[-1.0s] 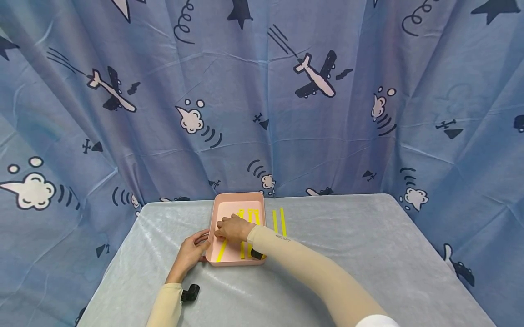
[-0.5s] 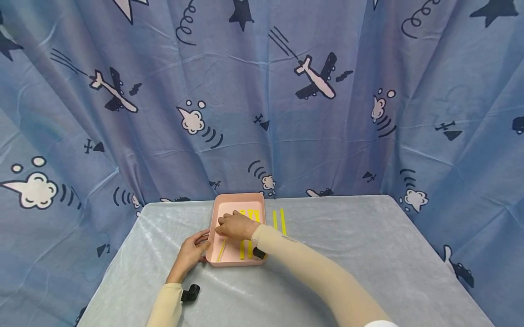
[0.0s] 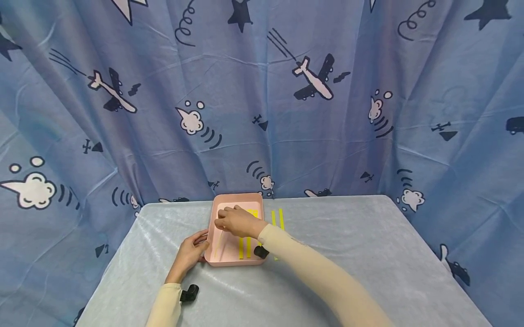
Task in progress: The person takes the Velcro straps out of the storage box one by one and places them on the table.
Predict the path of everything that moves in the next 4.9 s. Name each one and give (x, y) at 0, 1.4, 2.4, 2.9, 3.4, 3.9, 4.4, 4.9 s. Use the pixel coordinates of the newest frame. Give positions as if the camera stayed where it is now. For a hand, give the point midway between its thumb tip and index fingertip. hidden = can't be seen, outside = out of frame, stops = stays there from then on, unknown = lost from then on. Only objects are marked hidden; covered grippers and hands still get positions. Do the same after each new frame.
yellow Velcro strap: hidden (238, 225) (258, 224) (272, 230) (284, 233) (291, 236) (295, 233) (295, 232)
right hand: (233, 229) (245, 220) (267, 217) (281, 221) (293, 225) (299, 227) (304, 226) (304, 225)

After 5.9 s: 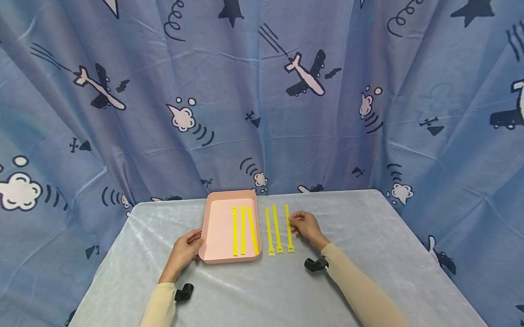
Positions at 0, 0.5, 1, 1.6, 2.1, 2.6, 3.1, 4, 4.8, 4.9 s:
right hand: (299, 219) (296, 215) (285, 221) (268, 222) (254, 223) (245, 228) (244, 231) stops

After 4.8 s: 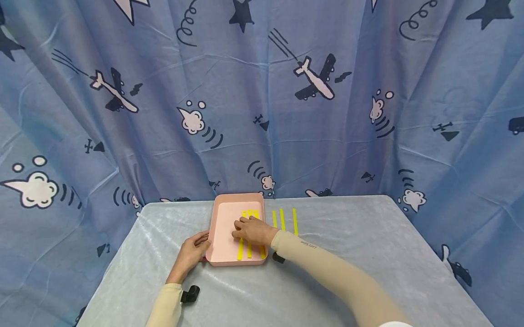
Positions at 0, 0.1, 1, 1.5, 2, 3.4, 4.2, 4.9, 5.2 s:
yellow Velcro strap: (242, 236) (241, 236) (242, 237) (242, 238) (241, 239) hidden (242, 218) (254, 219) (262, 221)
right hand: (248, 237) (248, 237) (248, 235) (247, 235) (248, 233) (247, 226) (249, 215) (263, 216) (271, 218)

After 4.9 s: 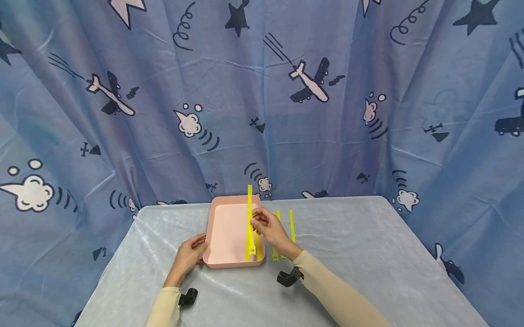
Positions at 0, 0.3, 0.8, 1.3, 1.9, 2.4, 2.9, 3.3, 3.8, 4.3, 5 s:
yellow Velcro strap: (251, 220) (259, 222) (270, 225) (283, 224) (296, 225) (303, 227) (303, 229) stops
right hand: (260, 217) (268, 219) (279, 222) (292, 221) (306, 222) (312, 225) (313, 227) (313, 230) (313, 231) (314, 228) (303, 237)

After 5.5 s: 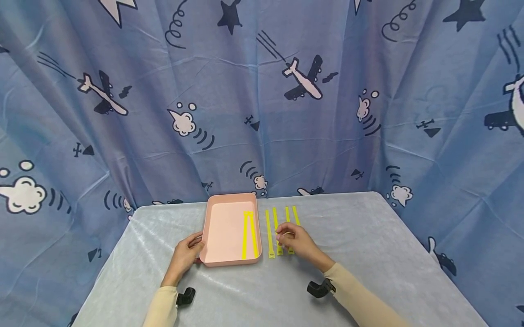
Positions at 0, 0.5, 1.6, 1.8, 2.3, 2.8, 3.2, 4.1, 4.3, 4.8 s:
right hand: (285, 234) (273, 230) (253, 234) (252, 235) (249, 239) (249, 240) (251, 238) (249, 237) stops

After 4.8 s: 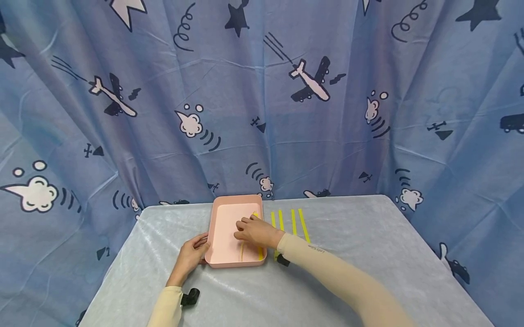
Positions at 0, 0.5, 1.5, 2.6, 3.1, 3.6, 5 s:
yellow Velcro strap: (244, 238) (246, 234) (251, 225) (269, 225) (276, 229) (287, 232) (321, 231)
right hand: (251, 237) (249, 232) (260, 224) (277, 214) (284, 217) (295, 220) (329, 219)

